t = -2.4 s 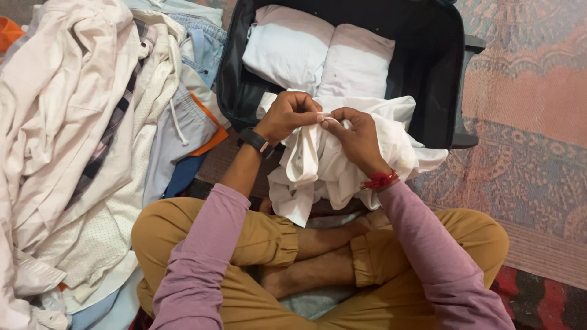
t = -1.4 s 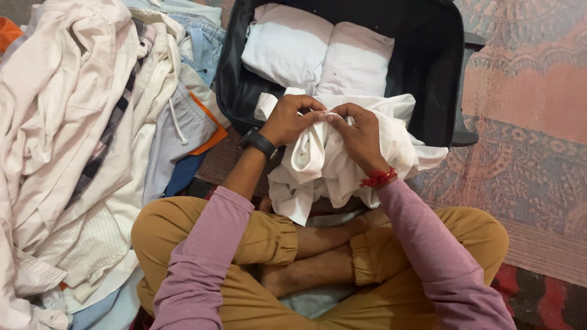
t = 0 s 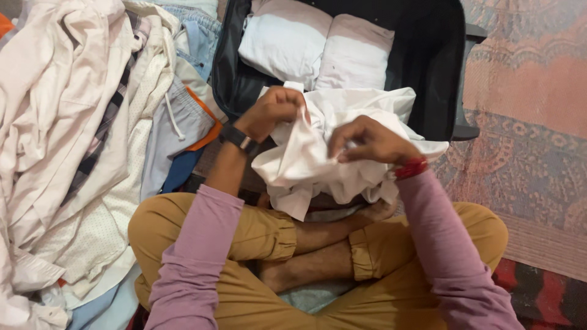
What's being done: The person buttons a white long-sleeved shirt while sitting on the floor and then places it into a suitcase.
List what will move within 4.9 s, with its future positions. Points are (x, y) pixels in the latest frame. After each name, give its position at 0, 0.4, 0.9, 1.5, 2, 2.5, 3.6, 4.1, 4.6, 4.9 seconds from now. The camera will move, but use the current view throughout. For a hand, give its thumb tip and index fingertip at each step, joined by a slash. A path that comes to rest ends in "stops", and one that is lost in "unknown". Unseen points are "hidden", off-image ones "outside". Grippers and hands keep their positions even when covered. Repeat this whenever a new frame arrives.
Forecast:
left hand: (302, 115)/(304, 115) (306, 121)/(290, 103) (311, 130)/(313, 117) (302, 87)/(326, 73) (332, 116)/(337, 109) (331, 111)/(326, 88) (328, 111)/(321, 108) (327, 110)/(327, 105) (333, 112)/(324, 109) (326, 107)/(323, 105)
right hand: (339, 162)/(333, 159) (337, 126)/(340, 111) (334, 121)/(333, 105) (353, 109)/(358, 89) (350, 99)/(349, 93) (341, 108)/(342, 95) (330, 122)/(333, 115) (336, 112)/(338, 111) (336, 113)/(336, 108) (336, 112)/(335, 104)

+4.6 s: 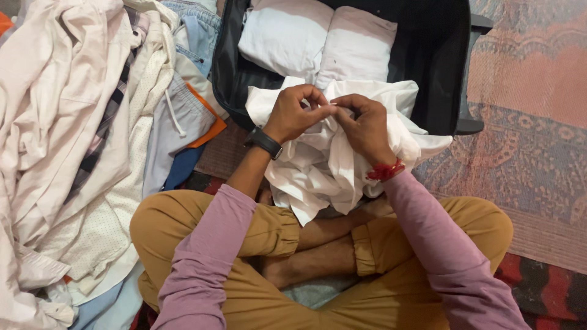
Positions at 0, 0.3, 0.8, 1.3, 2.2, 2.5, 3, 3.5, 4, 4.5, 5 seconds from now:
left hand: (332, 109)/(323, 106) (325, 104)/(321, 102) (324, 104)/(316, 103) (324, 108)/(313, 106) (324, 103)/(320, 100) (323, 106)/(316, 104) (323, 109)/(316, 108) (325, 104)/(319, 103) (324, 102)/(323, 97) (322, 104)/(315, 101) (320, 104)/(318, 100)

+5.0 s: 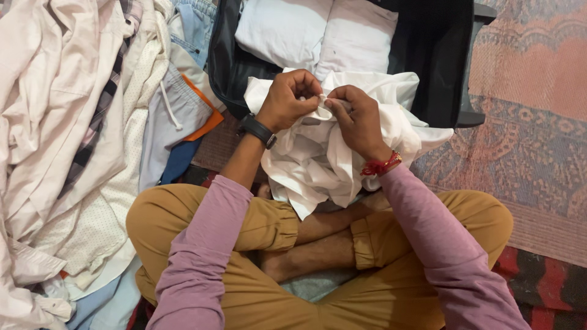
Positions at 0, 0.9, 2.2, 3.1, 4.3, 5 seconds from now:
white shirt with maroon lettering: (334, 142) (335, 141) (335, 135) (345, 137) (330, 119) (333, 134)
left hand: (319, 99)/(317, 95) (322, 99)/(324, 94) (298, 91)/(296, 76) (326, 126)/(316, 112) (278, 96)/(254, 74) (269, 108)/(266, 106)
right hand: (327, 102)/(330, 101) (331, 98)/(333, 97) (368, 72)/(360, 82) (385, 70)/(388, 68) (309, 156)/(311, 120) (372, 82)/(371, 80)

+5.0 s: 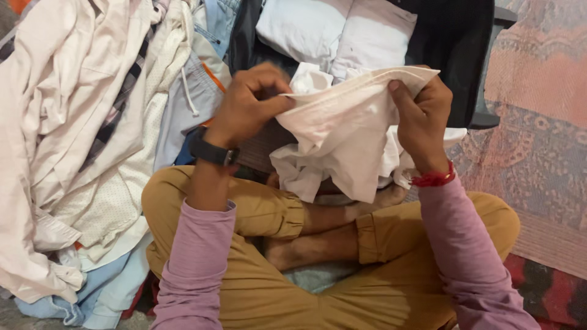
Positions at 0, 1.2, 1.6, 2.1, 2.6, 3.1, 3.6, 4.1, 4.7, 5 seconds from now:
white shirt with maroon lettering: (350, 133) (374, 166) (162, 157) (360, 161) (379, 145) (386, 157) (383, 151) (390, 149) (342, 97) (342, 99)
left hand: (289, 102)/(287, 100) (378, 188)/(365, 114) (280, 175)/(269, 114) (338, 184)/(332, 106) (249, 140)/(248, 129) (304, 164)/(296, 153) (305, 176)/(286, 122) (289, 166)/(286, 159) (206, 124)/(201, 69) (219, 123)/(215, 107)
right hand: (395, 84)/(394, 82) (323, 252)/(325, 230) (359, 237)/(333, 233) (458, 140)/(471, 111) outside outside/(586, 80) (581, 95)/(571, 81) (572, 104)/(565, 90) (539, 49)/(524, 37) (506, 44)/(508, 37)

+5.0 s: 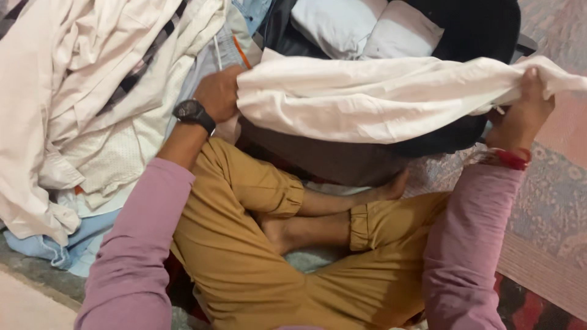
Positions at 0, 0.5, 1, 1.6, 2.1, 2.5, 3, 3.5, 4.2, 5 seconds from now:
white shirt with maroon lettering: (367, 99) (95, 37) (20, 75) (102, 51) stops
pale pinkish-white collared shirt: (404, 33) (404, 33) (404, 33) (404, 33) outside outside outside (338, 48) (358, 20) outside
left hand: (248, 94)/(249, 79) (24, 69)/outside (62, 112)/outside (347, 65)/(343, 55) (367, 67)/(368, 36) (376, 27)/(371, 13) (341, 44)/(341, 50) (269, 47)/(266, 34) (304, 116)/(317, 90) (244, 41)/(233, 22)
right hand: (532, 76)/(535, 71) outside outside (410, 120)/(418, 109) (398, 77)/(404, 80) (377, 69)/(391, 45) (367, 87)/(389, 71) (392, 119)/(399, 109) (344, 120)/(363, 97) (487, 148)/(514, 141)

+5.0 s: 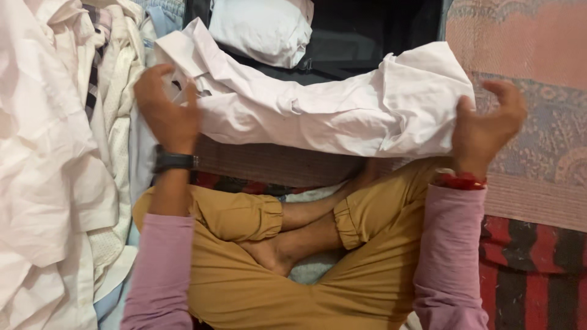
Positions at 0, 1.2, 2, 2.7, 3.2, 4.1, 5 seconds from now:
pale pinkish-white collared shirt: (316, 110) (337, 114) (338, 96) (323, 102) (327, 93) (324, 97) (323, 108)
left hand: (188, 85)/(169, 72) (254, 99)/(259, 81) (283, 68)/(272, 37) (198, 38)/(188, 37) (210, 32)/(199, 25) (317, 166)/(312, 151) (339, 190)/(322, 179)
right hand: (461, 101)/(485, 86) (417, 104)/(414, 84) (441, 40)/(447, 13) (397, 90)/(401, 74) (371, 81)/(377, 67) (404, 54)/(404, 57) (387, 65)/(388, 67)

